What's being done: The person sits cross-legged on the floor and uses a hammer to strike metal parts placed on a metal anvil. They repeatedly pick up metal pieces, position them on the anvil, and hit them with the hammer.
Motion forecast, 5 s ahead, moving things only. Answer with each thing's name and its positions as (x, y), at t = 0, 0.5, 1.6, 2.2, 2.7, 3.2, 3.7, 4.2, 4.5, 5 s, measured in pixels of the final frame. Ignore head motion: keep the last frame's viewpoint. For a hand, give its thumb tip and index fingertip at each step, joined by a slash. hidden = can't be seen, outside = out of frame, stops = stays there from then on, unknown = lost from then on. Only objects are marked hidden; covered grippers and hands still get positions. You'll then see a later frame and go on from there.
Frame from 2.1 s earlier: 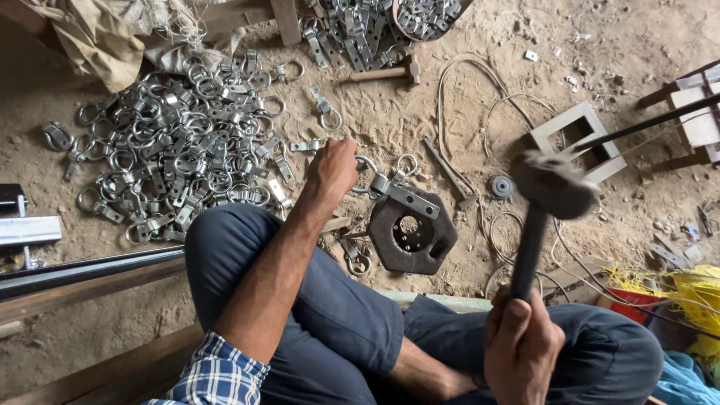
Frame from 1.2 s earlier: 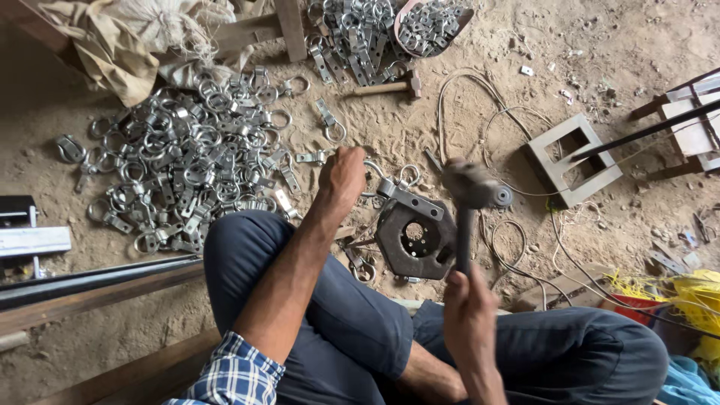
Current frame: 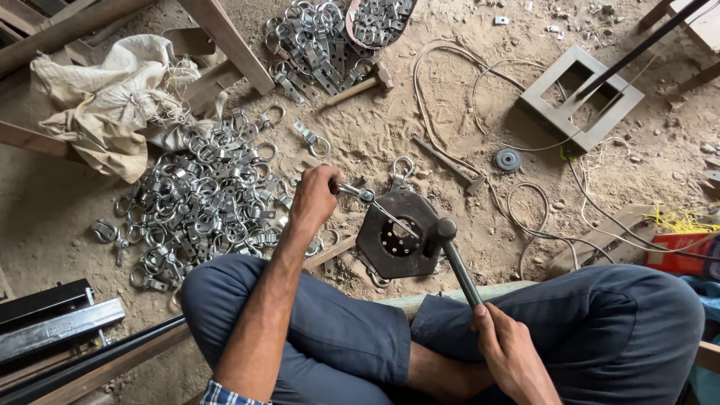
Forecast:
dark metal-handled hammer: (458, 267) (460, 267) (422, 256) (404, 250) (411, 246) (408, 241) (426, 238) (441, 267) (438, 266) (443, 264)
left hand: (331, 188)/(337, 186) (333, 193)/(338, 189) (347, 225)/(348, 202) (359, 206)/(356, 207) (348, 220)/(356, 198) (351, 204)/(353, 202) (359, 213)/(357, 198) (340, 217)/(347, 205) (340, 219)/(343, 208) (338, 220)/(340, 212)
right hand: (479, 307)/(478, 328) (481, 308)/(480, 327) (442, 302)/(445, 330) (421, 292)/(430, 309) (417, 295)/(418, 304) (432, 289)/(433, 315) (454, 284)/(446, 314) (455, 308)/(469, 315) (456, 304)/(466, 319) (461, 302)/(468, 315)

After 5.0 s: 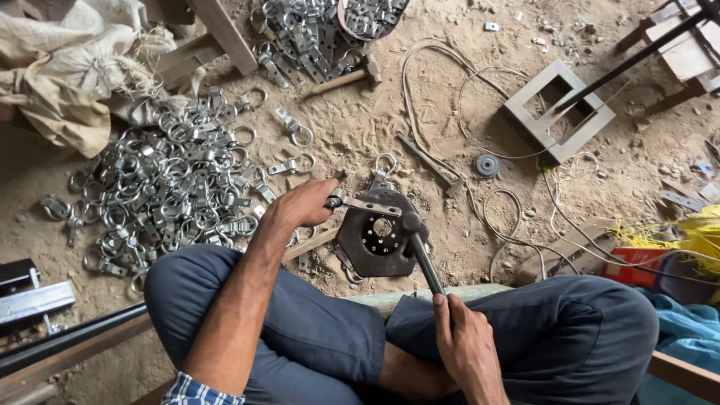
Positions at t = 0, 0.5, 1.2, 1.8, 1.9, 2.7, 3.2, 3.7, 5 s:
dark metal-handled hammer: (424, 259) (425, 255) (429, 259) (445, 256) (454, 263) (396, 323) (404, 310) (374, 267) (374, 269)
steel strap bracket with ring: (353, 204) (356, 198) (359, 204) (327, 190) (336, 181) (344, 170) (361, 175) (356, 170) (355, 162)
left hand: (320, 210)/(323, 202) (321, 192)/(334, 188) (317, 196)/(331, 192) (318, 203)/(319, 180) (322, 204)/(321, 185) (328, 195)/(320, 176) (350, 202)/(345, 203) (351, 197)/(345, 205) (347, 195)/(333, 176)
right hand: (439, 296)/(444, 309) (441, 293)/(446, 305) (444, 297)/(450, 309) (456, 302)/(449, 331) (461, 310)/(450, 335) (424, 374)/(441, 355) (422, 362)/(423, 362) (388, 315)/(391, 297) (376, 328)/(387, 288)

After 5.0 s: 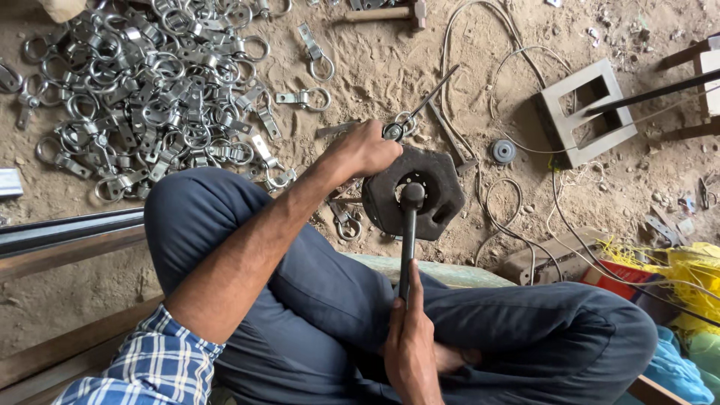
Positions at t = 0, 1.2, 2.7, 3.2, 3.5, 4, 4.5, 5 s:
dark metal-handled hammer: (408, 240) (531, 258) (485, 258) (488, 262) (491, 263) (488, 267) (489, 264) (481, 265)
steel strap bracket with ring: (407, 118) (398, 121) (407, 180) (418, 189) (424, 190) stops
small dark teal mobile phone: hidden hidden hidden hidden hidden hidden (311, 380) (390, 160)
left hand: (389, 153)/(374, 127) (375, 151)/(366, 139) (376, 201)/(397, 156) (389, 212)/(409, 175) (413, 270)/(409, 242) outside (311, 383)/(306, 372) (412, 167)/(399, 129)
right hand: (400, 301)/(419, 262) (546, 300)/(534, 304) (502, 282)/(495, 301) (498, 283)/(491, 292) (500, 281)/(491, 301) (497, 289)/(491, 298) (498, 288)/(491, 290) (486, 289)/(477, 284)

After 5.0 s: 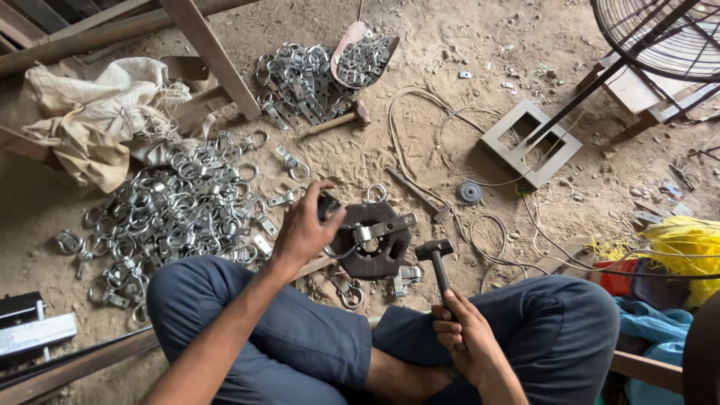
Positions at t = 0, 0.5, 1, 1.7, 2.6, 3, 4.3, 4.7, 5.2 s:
dark metal-handled hammer: (441, 276) (440, 268) (439, 264) (441, 270) (403, 238) (399, 225) stops
small dark teal mobile phone: (326, 207) (321, 221) (323, 207) (307, 196) (340, 203) (355, 205) (376, 252) (372, 256) (370, 258)
left hand: (343, 207)/(327, 183) (332, 232)/(323, 213) (334, 209)/(327, 194) (322, 186)/(319, 191) (355, 200)/(343, 191) (365, 210)/(368, 199) (385, 240)/(385, 250) (383, 250)/(382, 249) (377, 251)/(379, 236)
right hand: (451, 295)/(444, 294) (446, 293)/(440, 283) (448, 290)/(441, 276) (442, 293)/(442, 280) (400, 326)/(393, 279) (383, 272)/(401, 228) (384, 263)/(392, 243) (382, 265)/(385, 246) (379, 264)/(383, 246)

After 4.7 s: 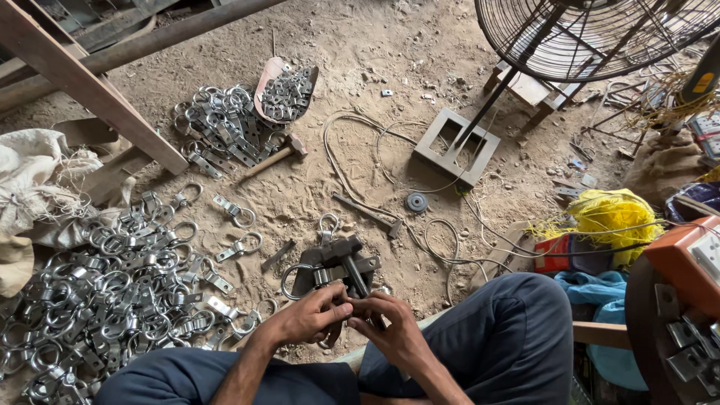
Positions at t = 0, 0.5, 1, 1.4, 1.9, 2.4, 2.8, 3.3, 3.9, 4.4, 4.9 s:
small dark teal mobile phone: (338, 315) (335, 317) (335, 316) (337, 314) (339, 314) (339, 315) (336, 321) (330, 326) (319, 337) (338, 333) (338, 316)
left hand: (347, 306)/(345, 301) (341, 306)/(339, 286) (345, 314)/(344, 293) (346, 318)/(346, 314) (348, 319)/(351, 312) (344, 318)/(349, 315) (341, 317)/(347, 312) (337, 314)/(340, 296) (342, 321)/(349, 307) (348, 354)/(348, 343) (346, 344)/(344, 333)
right hand: (350, 323)/(349, 302) (347, 324)/(347, 304) (346, 329)/(346, 302) (341, 335)/(341, 305) (341, 335)/(342, 305) (344, 334)/(342, 303) (343, 330)/(346, 303) (345, 328)/(346, 303) (350, 323)/(348, 303) (352, 323)/(373, 331) (351, 323)/(352, 297)

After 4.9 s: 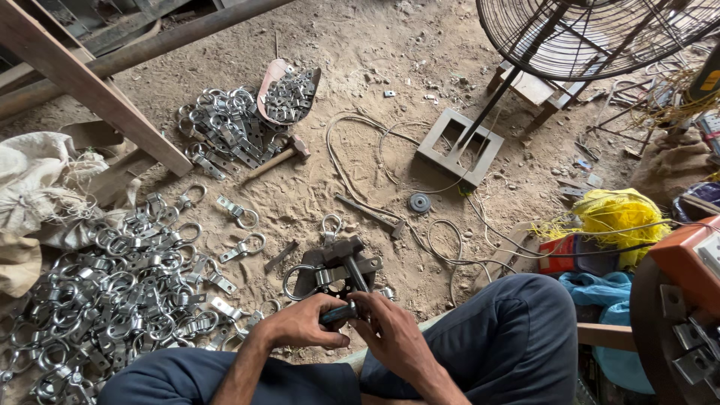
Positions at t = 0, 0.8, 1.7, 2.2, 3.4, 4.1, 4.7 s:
left hand: (345, 343)/(344, 332) (345, 349)/(334, 340) (351, 325)/(351, 328) (299, 258)/(338, 277) (303, 260)/(337, 277) (306, 263)/(340, 279) (344, 302)/(356, 309)
right hand: (351, 322)/(352, 296) (427, 282)/(406, 271) (350, 335)/(348, 320) (343, 327)/(345, 313) (335, 333)/(339, 319) (339, 331)/(345, 318) (348, 324)/(351, 309)

